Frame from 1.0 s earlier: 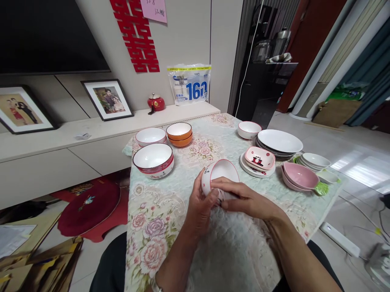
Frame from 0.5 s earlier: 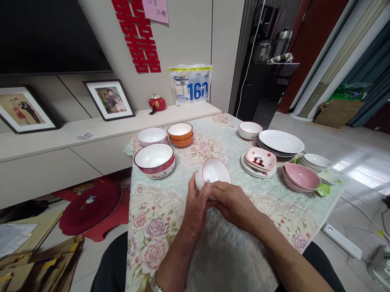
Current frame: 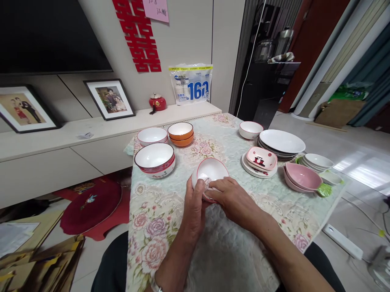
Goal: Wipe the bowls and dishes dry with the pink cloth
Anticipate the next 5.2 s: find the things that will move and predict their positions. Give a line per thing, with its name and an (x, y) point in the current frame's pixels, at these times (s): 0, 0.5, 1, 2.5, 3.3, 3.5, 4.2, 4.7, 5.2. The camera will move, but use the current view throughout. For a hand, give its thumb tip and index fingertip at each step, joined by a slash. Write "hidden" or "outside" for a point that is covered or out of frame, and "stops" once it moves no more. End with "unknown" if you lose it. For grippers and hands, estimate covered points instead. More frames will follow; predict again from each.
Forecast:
white bowl with pink rim: (210, 176) (211, 175) (211, 175) (213, 179) (225, 194) (217, 184) (208, 174) (239, 131) (253, 119)
pink cloth: (212, 192) (207, 190) (216, 197) (209, 191) (225, 169) (229, 175) (232, 191) (235, 203) (235, 203)
left hand: (202, 179)/(201, 173) (201, 179)/(197, 170) (208, 181)/(196, 168) (201, 177)/(200, 171) (218, 185)/(217, 176) (211, 183)/(202, 171) (192, 176)/(207, 170) (205, 178)/(208, 177) (213, 177)/(213, 177)

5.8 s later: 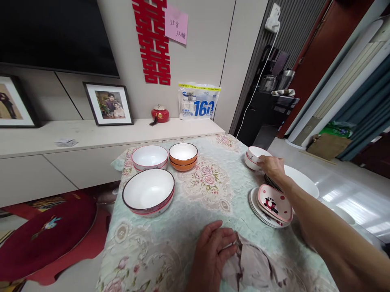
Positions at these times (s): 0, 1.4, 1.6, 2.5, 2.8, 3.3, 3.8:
pink cloth: (253, 266) (253, 266) (253, 266) (253, 266) (237, 260) (254, 216) (230, 231)
red floral bowl with white inside: (149, 191) (151, 190) (166, 183) (222, 213) (220, 214) (228, 221) (234, 222)
left hand: (226, 227)/(222, 224) (221, 231)/(221, 217) (223, 235)/(223, 223) (216, 227)/(209, 210) (210, 229)/(208, 213) (227, 240)/(212, 209) (242, 250)/(220, 211)
right hand: (260, 162)/(258, 161) (164, 201)/(160, 207) (175, 202)/(174, 205) (248, 237)/(238, 226) (251, 265)/(236, 259) (271, 232)/(265, 215) (235, 240)/(223, 232)

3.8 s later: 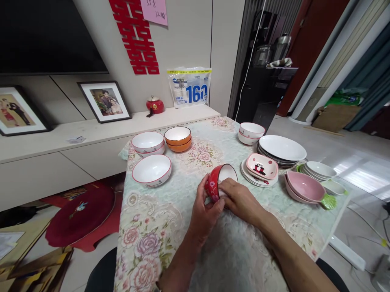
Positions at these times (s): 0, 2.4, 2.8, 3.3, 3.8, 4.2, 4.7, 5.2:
pink cloth: (222, 193) (213, 197) (209, 194) (207, 195) (203, 200) (209, 204) (209, 206) (208, 209)
red floral bowl with white inside: (221, 182) (210, 181) (212, 183) (211, 182) (209, 182) (211, 181) (211, 181) (219, 188)
left hand: (224, 198)/(209, 175) (203, 188)/(200, 174) (197, 184)/(205, 175) (196, 184)/(205, 178) (197, 185)/(201, 179) (203, 188)/(200, 176) (202, 189)/(199, 176) (200, 187)/(206, 177)
right hand: (224, 196)/(214, 192) (207, 207)/(205, 204) (218, 205)/(209, 208) (220, 203)/(209, 207) (213, 206)/(202, 207) (210, 206)/(199, 204) (209, 207)/(196, 204) (212, 207)/(202, 211)

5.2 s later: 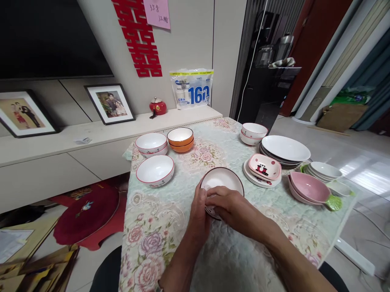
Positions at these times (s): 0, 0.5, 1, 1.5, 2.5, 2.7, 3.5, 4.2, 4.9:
pink cloth: (211, 208) (215, 205) (215, 201) (215, 203) (239, 173) (237, 170) (231, 171) (229, 172) (231, 175)
red floral bowl with white inside: (221, 188) (223, 190) (220, 188) (217, 184) (229, 201) (225, 197) (223, 195) (221, 192) (218, 191)
left hand: (203, 186)/(209, 177) (208, 189)/(209, 177) (207, 188)/(206, 175) (200, 184)/(210, 180) (229, 212)/(212, 206) (225, 203)/(209, 204) (222, 203)/(217, 202) (221, 203)/(218, 199) (219, 202)/(217, 196)
right hand: (215, 206)/(205, 211) (222, 204)/(215, 204) (218, 201)/(211, 200) (216, 207)/(214, 210) (237, 179)/(234, 169) (230, 177)/(228, 167) (234, 170)/(228, 167) (232, 173)/(228, 171) (231, 175)/(228, 175)

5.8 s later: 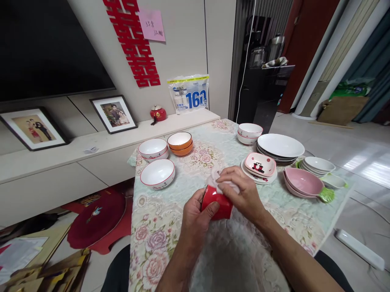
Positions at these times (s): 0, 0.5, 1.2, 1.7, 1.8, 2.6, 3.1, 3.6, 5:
pink cloth: (221, 181) (229, 176) (233, 170) (206, 190) (218, 177) (220, 177) (206, 181) (233, 172) (207, 189)
red floral bowl with white inside: (217, 201) (227, 205) (228, 196) (211, 206) (220, 199) (216, 195) (206, 198) (224, 198) (209, 205)
left hand: (221, 201)/(219, 192) (225, 210)/(224, 197) (227, 217)/(225, 200) (225, 211)/(220, 206) (225, 210)/(221, 201) (219, 208)/(216, 198) (214, 203)/(208, 193) (221, 217)/(219, 197) (221, 208)/(217, 201)
right hand: (222, 183)/(217, 183) (231, 171)/(223, 174) (234, 166)/(229, 171) (214, 195)/(205, 192) (223, 178)/(215, 175) (224, 176)/(216, 172) (218, 191)/(204, 185) (231, 172)/(226, 170) (211, 197)/(206, 194)

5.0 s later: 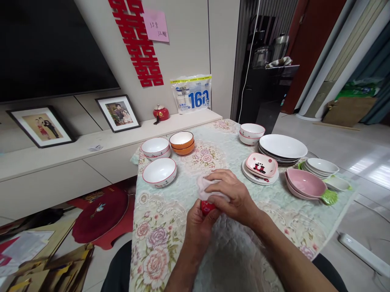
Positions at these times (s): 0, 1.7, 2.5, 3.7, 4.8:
pink cloth: (207, 187) hidden (205, 190) (218, 180) (203, 190)
red floral bowl with white inside: (208, 204) (226, 193) (205, 188) (211, 192) (211, 207)
left hand: (220, 207)/(217, 200) (229, 222)/(226, 199) (217, 203)/(212, 189) (211, 202)/(208, 183) (225, 212)/(223, 203)
right hand: (211, 196)/(205, 193) (231, 166)/(225, 175) (216, 197)/(211, 203) (226, 181)/(220, 181) (211, 193)/(204, 187)

